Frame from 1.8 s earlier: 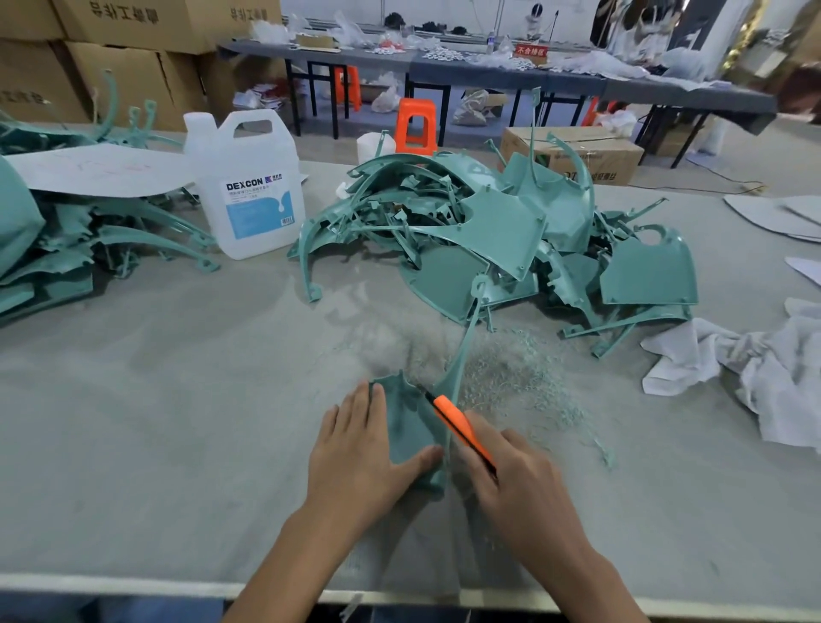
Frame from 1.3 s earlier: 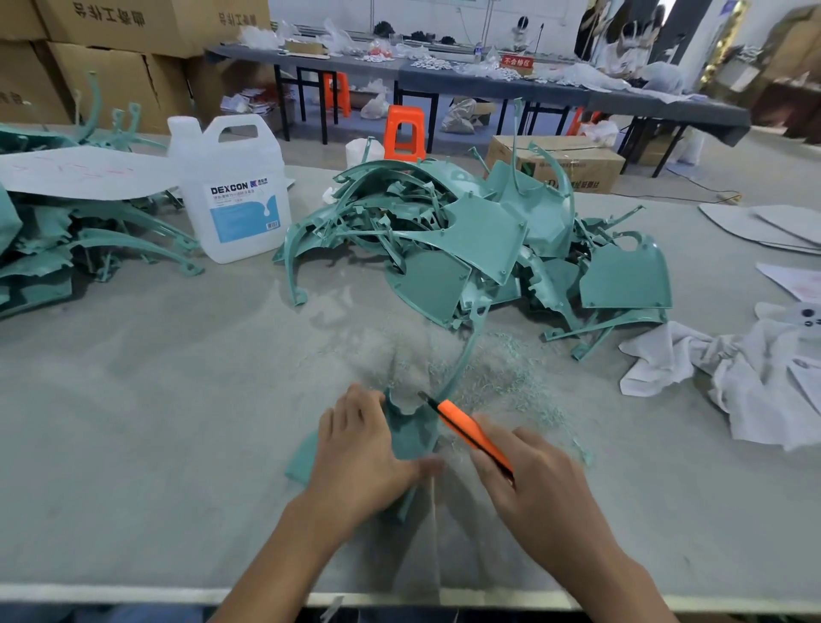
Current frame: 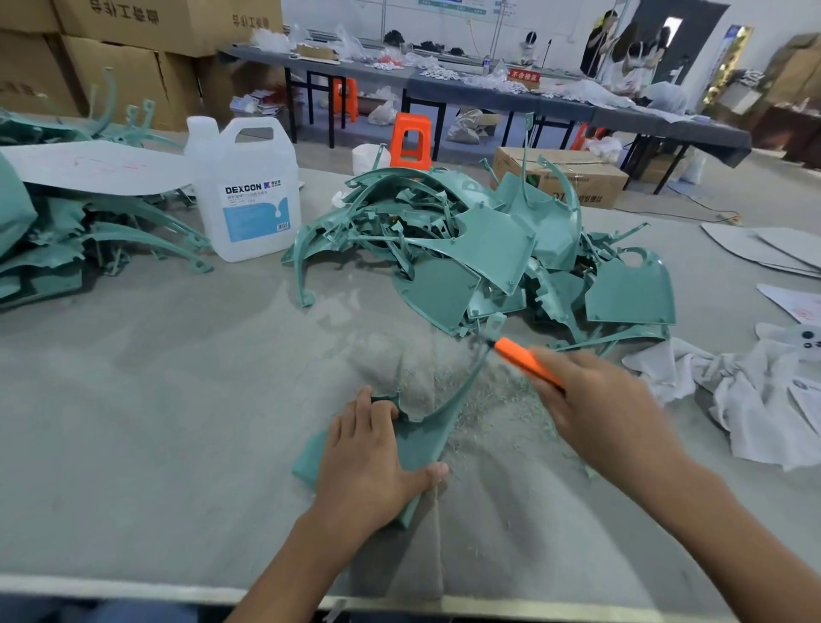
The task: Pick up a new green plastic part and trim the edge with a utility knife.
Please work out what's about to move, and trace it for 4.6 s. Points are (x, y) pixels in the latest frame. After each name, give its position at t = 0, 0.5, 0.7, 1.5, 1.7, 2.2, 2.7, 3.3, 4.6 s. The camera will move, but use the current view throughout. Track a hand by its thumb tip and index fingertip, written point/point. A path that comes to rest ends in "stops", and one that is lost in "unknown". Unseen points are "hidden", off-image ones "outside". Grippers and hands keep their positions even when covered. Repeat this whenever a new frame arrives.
orange utility knife: (521, 358) (530, 369) (490, 413) (543, 332) (543, 331) (538, 350) (488, 479) (488, 478) (475, 460)
green plastic part with curved arm: (405, 447) (407, 447) (408, 448) (409, 447) (410, 445) (408, 449) (446, 485) (450, 492) (452, 479)
left hand: (446, 465)/(396, 413) (446, 465)/(395, 411) (446, 465)/(396, 413) (445, 464)/(396, 416) (446, 465)/(395, 415) (424, 446)/(397, 405) (452, 482)/(422, 467) (457, 482)/(425, 479) (444, 492)/(425, 487)
right hand: (531, 377)/(521, 352) (535, 388)/(530, 365) (496, 427)/(489, 401) (551, 354)/(540, 328) (548, 346)/(549, 332) (539, 374)/(532, 350) (486, 511)/(491, 458) (485, 514)/(500, 461) (479, 483)/(479, 444)

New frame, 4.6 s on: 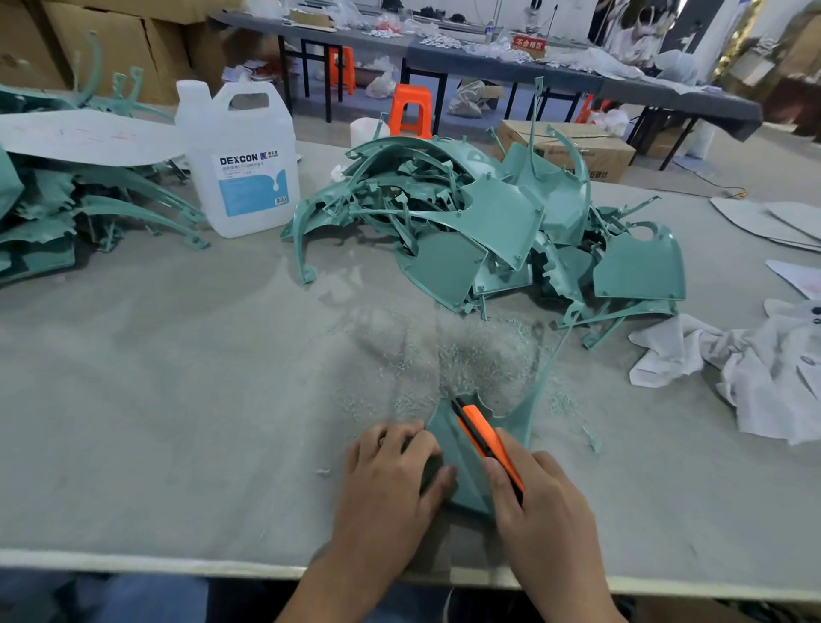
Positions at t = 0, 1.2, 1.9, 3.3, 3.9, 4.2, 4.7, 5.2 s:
orange utility knife: (482, 437) (555, 443) (500, 409) (537, 381) (481, 423) (531, 375) (593, 357) (554, 367)
green plastic part with curved arm: (459, 456) (458, 401) (429, 379) (430, 372) (430, 373) (429, 376) (501, 369) (511, 394)
left hand: (451, 469)/(432, 464) (439, 399)/(411, 381) (407, 407)/(401, 408) (405, 405)/(406, 431) (401, 406)/(399, 434) (405, 410)/(412, 421) (466, 415)/(476, 357) (492, 383)/(500, 374)
right hand: (487, 460)/(487, 420) (552, 473)/(562, 444) (506, 446)/(494, 422) (539, 408)/(533, 393) (490, 447)/(484, 411) (532, 401)/(526, 395) (510, 414)/(536, 399) (550, 378)/(527, 396)

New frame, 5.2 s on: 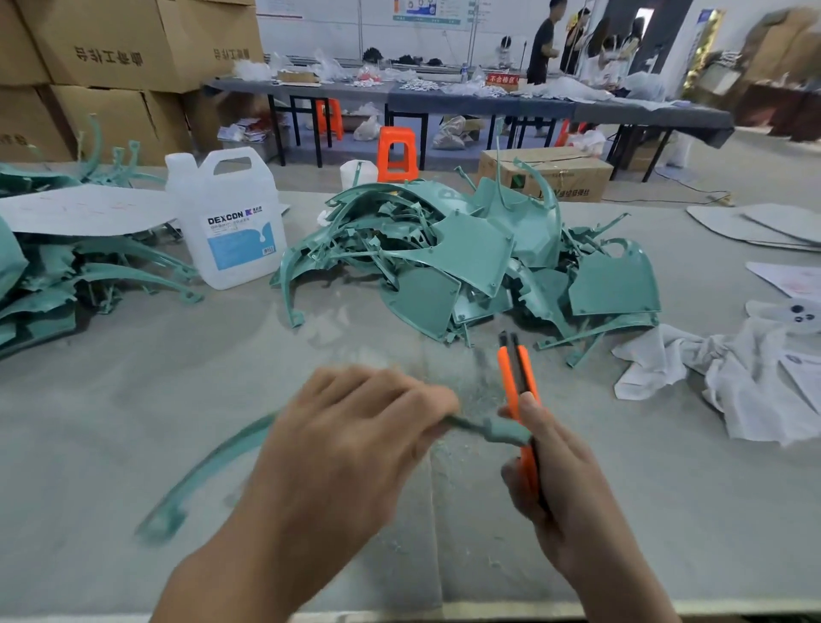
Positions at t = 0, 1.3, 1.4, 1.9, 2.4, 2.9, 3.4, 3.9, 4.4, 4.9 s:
orange utility knife: (521, 392) (460, 477) (459, 476) (467, 448) (463, 466) (536, 462) (519, 439) (514, 461) (477, 498) (513, 478)
green plastic part with curved arm: (462, 424) (391, 420) (391, 420) (393, 424) (391, 424) (404, 399) (438, 486) (413, 401) (413, 415) (416, 454)
left hand: (444, 415)/(452, 406) (379, 386)/(402, 377) (378, 388)/(402, 381) (380, 394)/(405, 387) (380, 393)/(405, 385) (361, 397)/(378, 398) (448, 511)/(432, 416) (379, 450)/(411, 402) (376, 457)/(402, 405) (404, 469)/(406, 486)
right hand: (517, 403)/(500, 422) (469, 484)/(445, 486) (471, 484)/(443, 477) (484, 458)/(457, 439) (470, 474)/(450, 457) (531, 459)/(519, 460) (468, 471)/(516, 422) (520, 514)/(516, 472) (496, 552)/(488, 508) (529, 540)/(515, 493)

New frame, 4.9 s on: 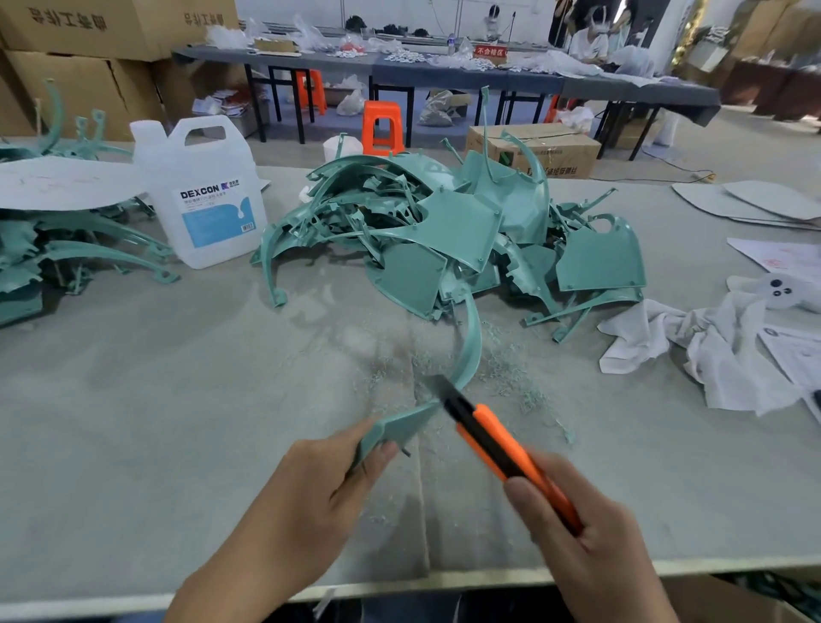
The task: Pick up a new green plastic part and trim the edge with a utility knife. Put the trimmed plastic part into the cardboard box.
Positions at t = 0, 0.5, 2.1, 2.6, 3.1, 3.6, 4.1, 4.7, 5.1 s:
orange utility knife: (499, 448) (542, 385) hidden hidden (520, 397) (522, 393) (526, 398) (522, 403) (529, 399)
green plastic part with curved arm: (402, 428) (328, 481) hidden hidden hidden hidden hidden hidden hidden
green plastic part with curved arm: (458, 227) (458, 227) (458, 227) (458, 227) (458, 227) (464, 224) (436, 120) (316, 225) (326, 145)
left hand: (389, 443)/(392, 459) (273, 451)/(316, 429) unknown
right hand: (514, 508)/(501, 464) (550, 395)/(540, 394) unknown

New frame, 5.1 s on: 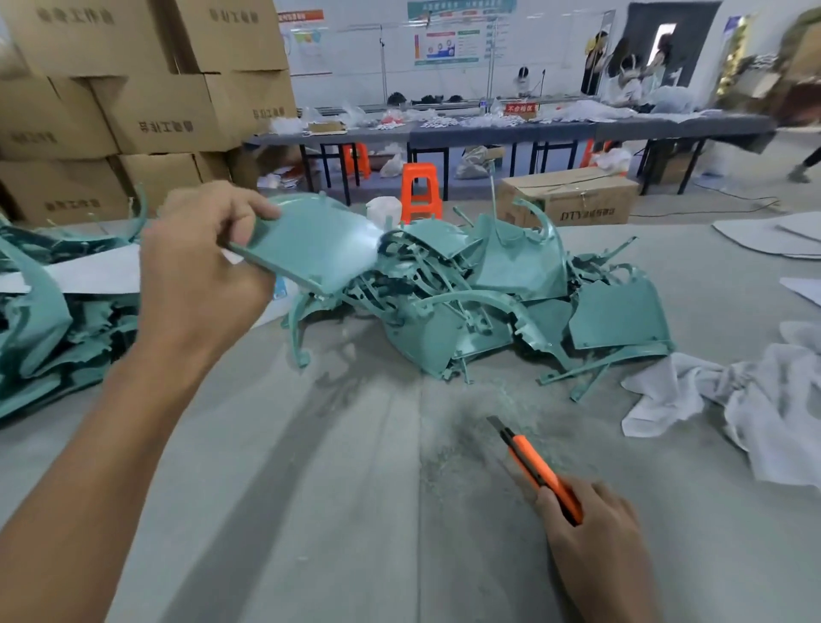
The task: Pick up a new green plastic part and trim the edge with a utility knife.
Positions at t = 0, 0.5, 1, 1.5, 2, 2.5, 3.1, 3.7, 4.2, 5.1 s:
orange utility knife: (538, 466) (589, 449) (485, 505) (447, 521) (439, 523) (439, 524) (453, 519) (465, 466) (487, 445) (443, 554)
green plastic part with curved arm: (312, 244) (310, 491) (330, 512) (385, 535) (383, 536) (383, 536) (383, 533) (386, 529) (381, 537) (406, 571)
left hand: (257, 252)/(237, 251) (335, 524)/(326, 502) (325, 521)/(303, 470) (393, 575)/(381, 532) (403, 567)/(382, 531) (404, 566)/(383, 531) (432, 554)/(364, 467) (425, 561)/(373, 470) (411, 547)/(372, 472) (431, 560)/(397, 563)
right hand: (540, 496)/(545, 487) (581, 478)/(589, 478) (492, 549)/(492, 528) (450, 558)/(447, 512) (444, 555)/(436, 496) (445, 556)/(436, 500) (460, 556)/(459, 520) (471, 492)/(468, 459) (494, 470)/(493, 454) (441, 585)/(452, 525)

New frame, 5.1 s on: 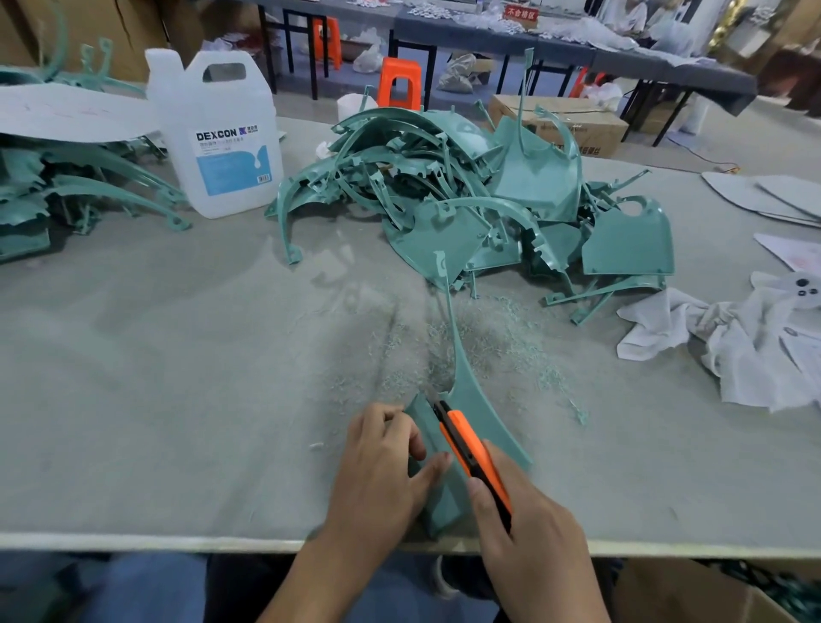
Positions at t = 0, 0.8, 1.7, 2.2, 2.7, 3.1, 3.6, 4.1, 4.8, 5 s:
orange utility knife: (468, 450) (494, 440) (475, 408) (494, 398) (534, 393) (495, 390) (470, 396) (507, 382) (540, 387) (562, 400)
green plastic part with curved arm: (440, 462) (447, 452) (452, 417) (456, 414) (446, 389) (414, 372) (401, 384) (415, 378) stops
left hand: (453, 455)/(416, 457) (452, 460)/(417, 462) (447, 454)/(444, 454) (451, 456)/(444, 437) (426, 406)/(411, 381) (390, 372)/(383, 355) (386, 392)/(375, 381) (389, 396)/(381, 377) (386, 407)/(378, 384) (391, 411)/(366, 362)
right hand: (468, 475)/(476, 425) (489, 471)/(498, 424) (480, 433)/(478, 400) (500, 422)/(496, 389) (540, 426)/(532, 400) (512, 436)/(501, 393) (484, 438)/(469, 387) (514, 417)/(499, 370) (560, 418)/(532, 381) (583, 431)/(556, 403)

